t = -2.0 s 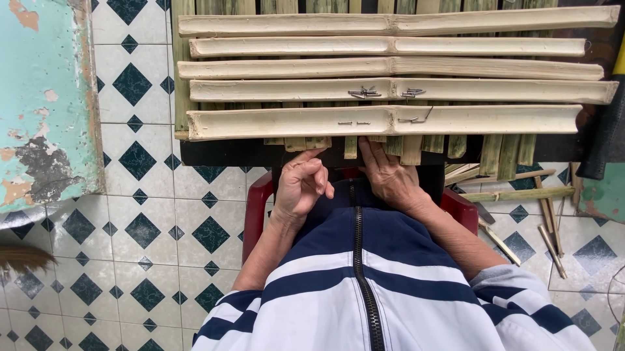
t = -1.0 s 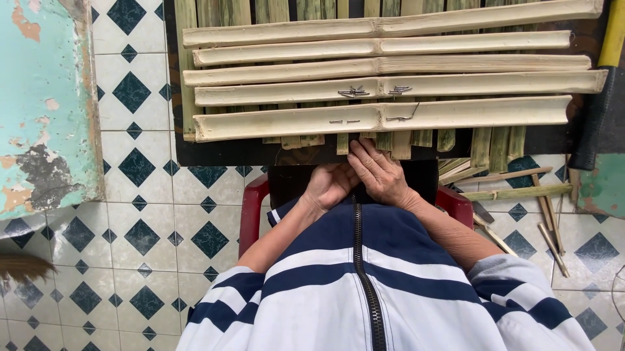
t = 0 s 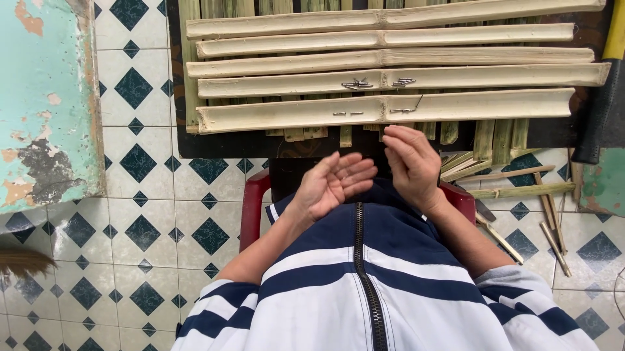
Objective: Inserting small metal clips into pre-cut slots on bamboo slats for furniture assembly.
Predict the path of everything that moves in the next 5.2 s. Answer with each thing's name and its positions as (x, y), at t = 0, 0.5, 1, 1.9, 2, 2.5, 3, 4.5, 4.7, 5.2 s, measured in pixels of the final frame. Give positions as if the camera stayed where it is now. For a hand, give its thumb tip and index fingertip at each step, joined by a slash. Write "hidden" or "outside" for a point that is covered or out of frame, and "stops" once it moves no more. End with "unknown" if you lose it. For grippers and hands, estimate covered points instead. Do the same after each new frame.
left hand: (337, 153)/(361, 156) (319, 84)/(351, 82) (337, 77)/(356, 69) (353, 111)/(357, 77) (349, 113)/(355, 81) (159, 151)/(130, 126) (335, 92)/(332, 92) (323, 64)/(327, 60) (325, 62)/(328, 63) (324, 55)/(328, 32)
right hand: (385, 144)/(382, 135) (368, 103)/(366, 98) (363, 93)/(363, 86) (353, 90)/(357, 92) (360, 86)/(362, 89) (364, 101)/(369, 102) (385, 71)/(387, 72) (443, 48)/(445, 50) (443, 50)/(445, 52) (449, 33)/(450, 30)

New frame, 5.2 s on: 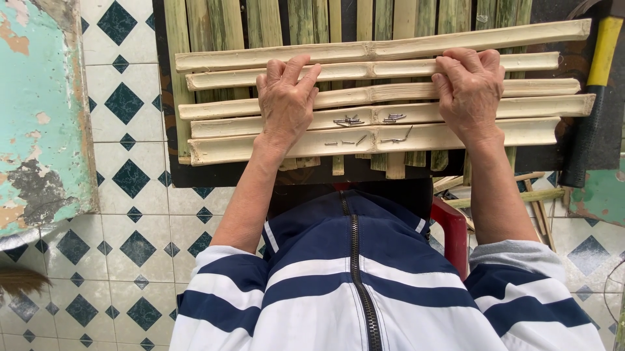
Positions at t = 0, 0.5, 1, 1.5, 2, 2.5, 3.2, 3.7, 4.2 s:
left hand: (314, 87)/(316, 67) (317, 91)/(317, 81) (315, 66)/(315, 44) (317, 78)/(317, 63) (347, 120)/(338, 113) (341, 119)/(331, 108) (336, 120)/(330, 118) (335, 117)/(325, 120) (326, 141)/(319, 140)
right hand: (436, 68)/(437, 64) (436, 72)/(437, 74) (426, 67)/(430, 60) (422, 81)/(427, 79) (390, 113)/(397, 110) (361, 113)/(366, 112) (357, 116)/(361, 116) stops

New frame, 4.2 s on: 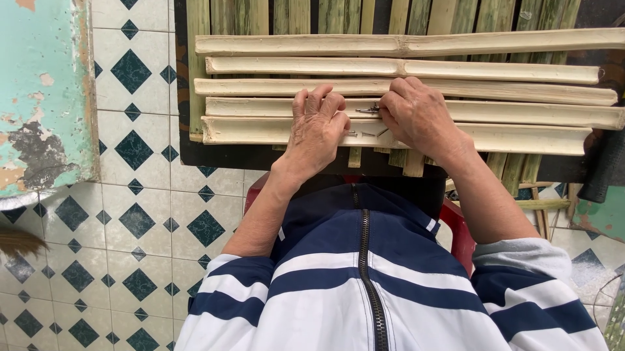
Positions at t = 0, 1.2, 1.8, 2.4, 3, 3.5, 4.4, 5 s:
left hand: (347, 132)/(340, 130) (359, 94)/(356, 104) (340, 124)/(333, 130) (361, 102)/(354, 111) (360, 98)/(360, 106) (326, 121)/(323, 127) (362, 109)/(356, 112) (371, 100)/(366, 108)
right hand: (382, 107)/(390, 111) (382, 106)/(389, 109) (382, 106)/(390, 112) (383, 106)/(390, 110) (384, 122)/(389, 126) (380, 106)/(384, 107) (382, 117)/(385, 121) (386, 110)/(391, 111)

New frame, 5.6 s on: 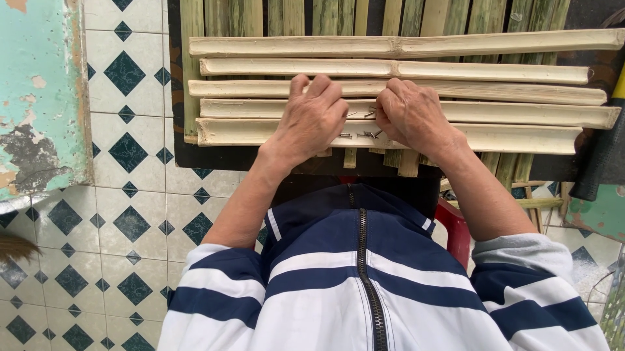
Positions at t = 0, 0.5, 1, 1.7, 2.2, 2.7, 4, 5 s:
bunch of small dark nails: (367, 115) (363, 137) stops
left hand: (343, 110)/(337, 116) (306, 129)/(299, 135) (306, 128)/(300, 133) (354, 115)/(350, 114) (364, 103)/(358, 112) (341, 104)/(338, 114) (296, 134)/(295, 129) (297, 134)/(292, 138)
right hand: (384, 109)/(388, 114) (387, 108)/(389, 115) (380, 105)/(387, 113) (377, 109)/(382, 111) (388, 100)/(391, 104) (377, 108)/(386, 112) (379, 109)/(382, 115) (320, 130)/(322, 133)

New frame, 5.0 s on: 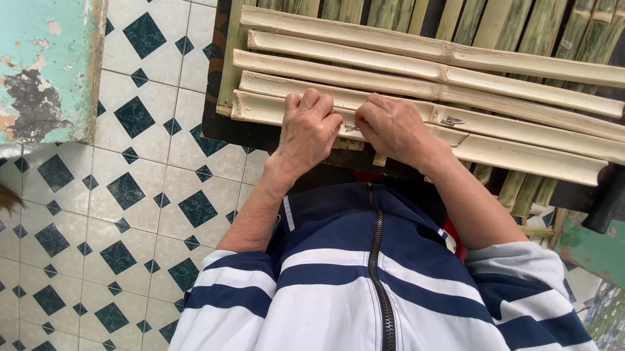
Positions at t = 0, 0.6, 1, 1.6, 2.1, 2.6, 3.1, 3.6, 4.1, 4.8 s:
small bunch of grey nails: (451, 121) (451, 121) (451, 121) (449, 121) (452, 119) (457, 118) (459, 119) (464, 119) (470, 119) (470, 119)
left hand: (339, 122)/(335, 125) (355, 118)/(352, 121) (432, 122)/(428, 131) (451, 115)/(440, 119) (450, 113)/(444, 116) (441, 119)/(442, 112) (454, 113)/(448, 116) (458, 110)/(452, 115) (460, 135)/(460, 133) (452, 121)/(449, 125)
right hand: (362, 122)/(365, 125) (456, 105)/(458, 105) (482, 121)/(484, 123) (457, 121)/(465, 124) (459, 120)/(467, 125) (478, 136)/(486, 143) (466, 119)/(472, 120) (466, 119)/(473, 119) (492, 140)/(493, 144) (483, 131)/(483, 131)

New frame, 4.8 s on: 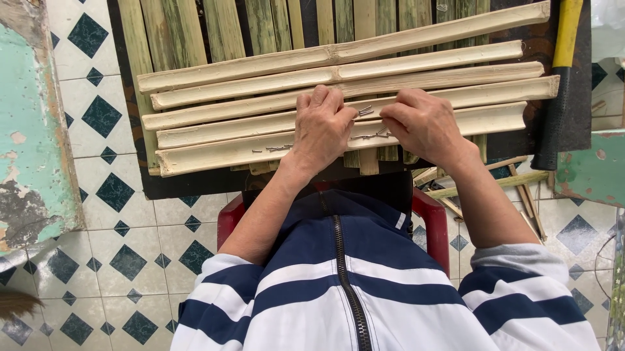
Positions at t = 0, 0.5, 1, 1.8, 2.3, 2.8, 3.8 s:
small bunch of grey nails: (365, 111) (361, 113) (363, 113) (391, 132) hidden hidden (390, 132)
left hand: (353, 117)/(350, 122) (356, 106)/(350, 113) (353, 108)/(350, 112) (353, 131)/(348, 134) (336, 122)/(332, 126) (284, 120)/(282, 123) (341, 125)/(341, 129)
right hand: (386, 116)/(384, 117) (368, 103)/(376, 108) (369, 106)/(380, 110) (407, 128)/(410, 133) (372, 114)/(380, 116) (374, 106)/(380, 113) (426, 109)/(429, 110)

